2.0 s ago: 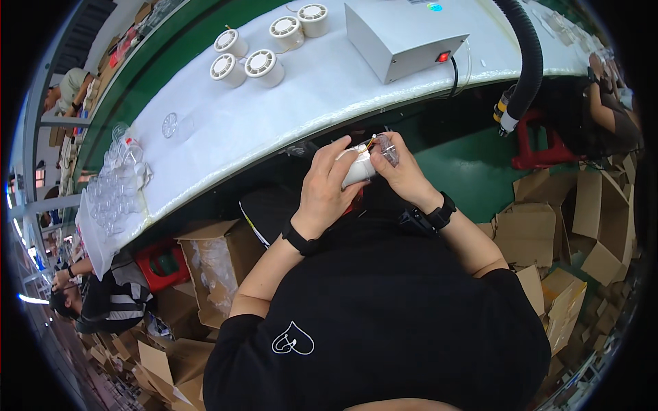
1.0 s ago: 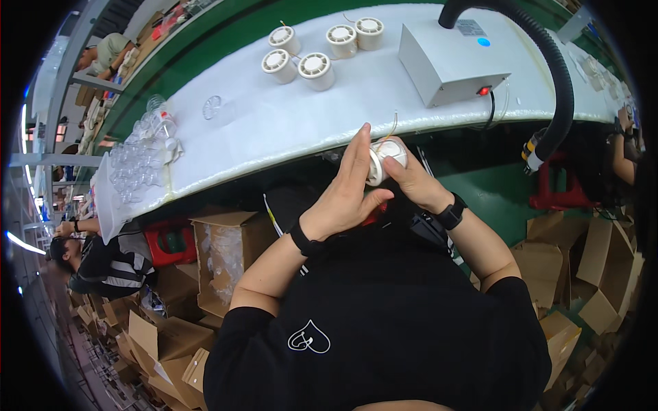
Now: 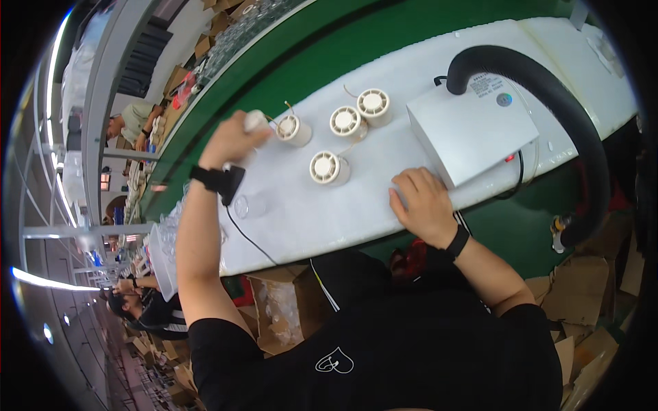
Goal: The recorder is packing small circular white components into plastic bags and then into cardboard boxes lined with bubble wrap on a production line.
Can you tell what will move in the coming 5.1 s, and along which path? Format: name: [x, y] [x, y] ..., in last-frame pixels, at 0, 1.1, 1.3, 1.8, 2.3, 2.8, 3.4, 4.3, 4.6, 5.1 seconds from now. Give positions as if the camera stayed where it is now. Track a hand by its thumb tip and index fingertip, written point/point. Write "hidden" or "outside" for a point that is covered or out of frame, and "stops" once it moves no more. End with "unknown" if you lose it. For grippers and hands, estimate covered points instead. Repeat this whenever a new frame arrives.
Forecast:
white cylindrical fan component with wire: [254, 122] [289, 73] [289, 73] [289, 73] [289, 73] [289, 73] [289, 73] hidden hidden hidden
white cylindrical fan component with wire: [328, 169] [328, 169] [326, 170] [298, 65] [243, 103] [226, 122] [226, 122] hidden hidden hidden
white cylindrical fan component with wire: [293, 129] [293, 129] [301, 146] [271, 110] [251, 87] [232, 103] [232, 103] hidden hidden hidden
clear plastic cup: [250, 206] [250, 206] [250, 206] [250, 206] [250, 206] [240, 185] [313, 163] hidden hidden hidden
left hand: [270, 129]/[250, 118] [326, 162]/[314, 144] [337, 184]/[323, 155] [305, 71]/[293, 58] [255, 105]/[250, 90] [257, 187]/[238, 168] [325, 177]/[303, 134] unknown
right hand: [397, 194]/[399, 183] [396, 188]/[397, 180] [396, 189]/[397, 181] [394, 199]/[396, 190] [400, 189]/[400, 180] [398, 179]/[398, 174] [400, 197]/[398, 185] [516, 405]/[517, 404] outside [516, 383]/[522, 381]

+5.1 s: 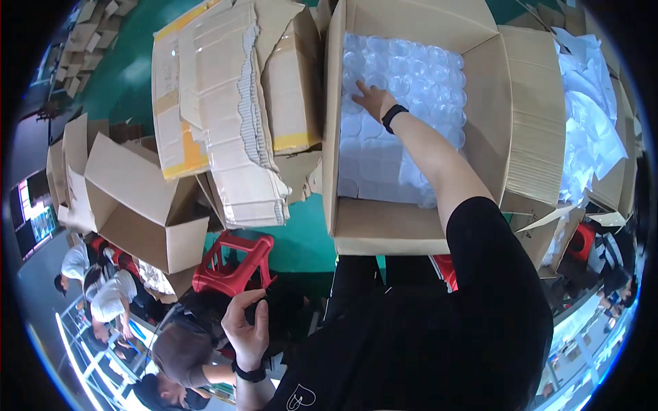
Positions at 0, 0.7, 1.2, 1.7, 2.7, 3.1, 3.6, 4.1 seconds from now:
bunch of bagged clear plastic cups: [360, 105] [341, 102] [347, 107] [348, 102] [442, 311] [433, 312] [439, 334] outside
bunch of bagged clear plastic cups: hidden hidden hidden hidden [397, 88] [431, 94] [540, 242] [530, 356]
left hand: [263, 303]/[260, 296] [291, 251]/[294, 239] unknown
right hand: [372, 105]/[357, 98] [358, 109]/[353, 102] [362, 107]/[353, 103] [361, 109]/[354, 106] [460, 325]/[474, 315] [441, 355]/[453, 346] [444, 372]/[454, 367] outside

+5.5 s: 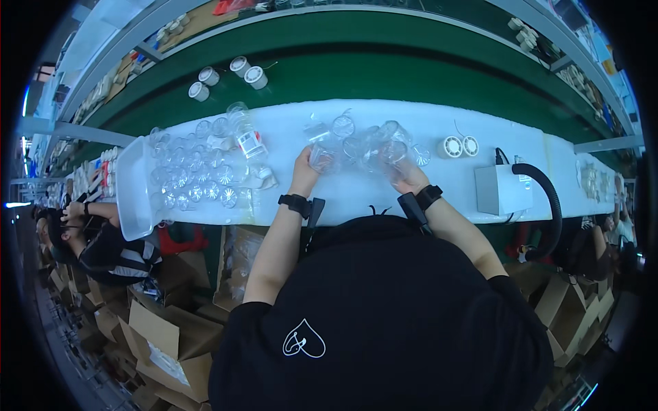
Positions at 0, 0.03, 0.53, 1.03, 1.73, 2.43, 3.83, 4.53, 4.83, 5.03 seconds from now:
bunch of bagged clear plastic cups: [385, 149] [385, 151] [382, 164] [390, 162] [386, 167] [379, 168] [383, 158] [392, 167] [392, 167] hidden
empty clear plastic bags: hidden hidden hidden hidden hidden hidden hidden [392, 129] [416, 138] [423, 143]
left hand: [329, 160]/[325, 150] [326, 163]/[321, 151] [336, 180]/[330, 141] [385, 186]/[399, 151] [390, 181]/[404, 158] [328, 198]/[326, 172] [339, 147]/[331, 111] [376, 143]/[380, 115] [376, 153]/[385, 124] [384, 164]/[394, 131]
right hand: [384, 151]/[379, 142] [385, 152]/[379, 143] [388, 163]/[378, 158] [390, 164]/[377, 157] [425, 188]/[421, 178] [428, 148]/[424, 127] [373, 133]/[374, 114] [397, 116]/[396, 115] [416, 127]/[421, 124] [397, 150]/[399, 147]

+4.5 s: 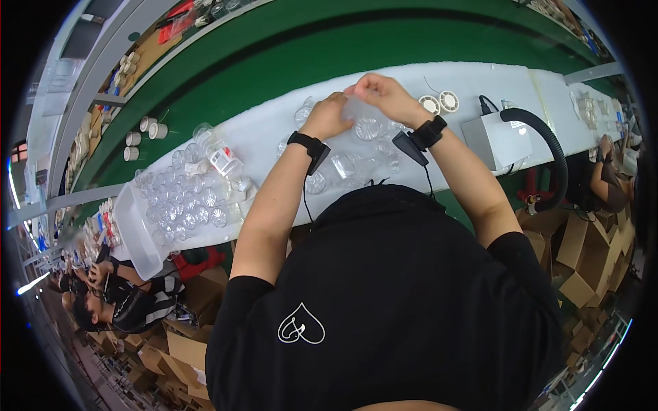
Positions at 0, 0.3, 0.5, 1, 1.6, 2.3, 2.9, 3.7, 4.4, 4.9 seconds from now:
empty clear plastic bags: [358, 107] [385, 110] [398, 112] [405, 119] [437, 144] [405, 67] [318, 74] [319, 115] [304, 126] [278, 106]
left hand: [350, 123]/[348, 92] [352, 133]/[355, 101] [363, 143]/[366, 106] [370, 141]/[369, 110] [380, 156]/[387, 124] [349, 130]/[338, 95] [334, 128]/[326, 106] [310, 150]/[304, 125] [332, 158]/[318, 139] [317, 148]/[288, 120]
right hand: [359, 92]/[359, 91] [383, 98]/[388, 94] [371, 126]/[373, 123] [375, 115]/[378, 115] [398, 143]/[400, 139] [398, 76]/[398, 65] [320, 114]/[318, 113] [326, 150]/[325, 140] [313, 127]/[319, 126] [300, 138]/[298, 132]

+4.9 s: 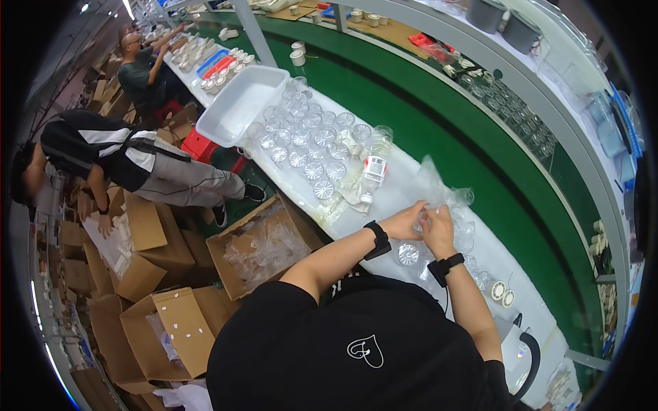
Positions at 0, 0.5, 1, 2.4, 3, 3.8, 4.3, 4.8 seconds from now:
empty clear plastic bags: [440, 190] [440, 190] [457, 188] [455, 262] [433, 287] [431, 297] [523, 260] [506, 321]
left hand: [423, 239]/[430, 203] [428, 238]/[429, 209] [426, 222]/[420, 200] [414, 248]/[413, 237] [420, 287]/[426, 264] [419, 287]/[423, 270] [419, 260]/[422, 252] [413, 250]/[420, 232]
right hand: [425, 222]/[428, 217] [427, 224]/[428, 220] [469, 193]/[469, 192] [428, 278]/[440, 265] [429, 267]/[433, 270] [426, 277]/[428, 278] [552, 264]/[547, 256] [530, 329]/[527, 321]

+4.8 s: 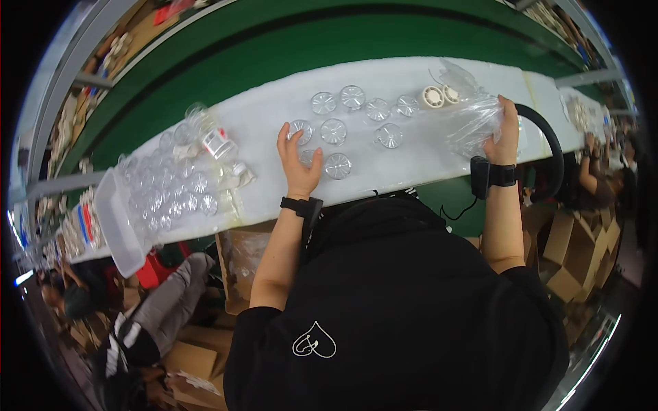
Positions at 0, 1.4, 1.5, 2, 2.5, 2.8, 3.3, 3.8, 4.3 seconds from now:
empty clear plastic bags: [471, 113] [402, 169] [429, 168] [514, 187] [517, 257] [529, 280] [498, 331] [429, 356] hidden
left hand: [318, 150]/[305, 132] [383, 186]/[387, 173] [411, 179]/[419, 171] [515, 186]/[517, 179] [516, 250]/[519, 250] [532, 284]/[532, 280] [499, 328]/[495, 337] [479, 335]/[472, 342] [486, 319]/[484, 318]
right hand: [502, 99]/[491, 95] [403, 152]/[406, 160] [432, 142]/[426, 142] [519, 176]/[515, 178] [528, 255]/[526, 253] [531, 283]/[528, 279] [496, 335]/[502, 333] [428, 360]/[429, 359] [387, 341]/[381, 339]

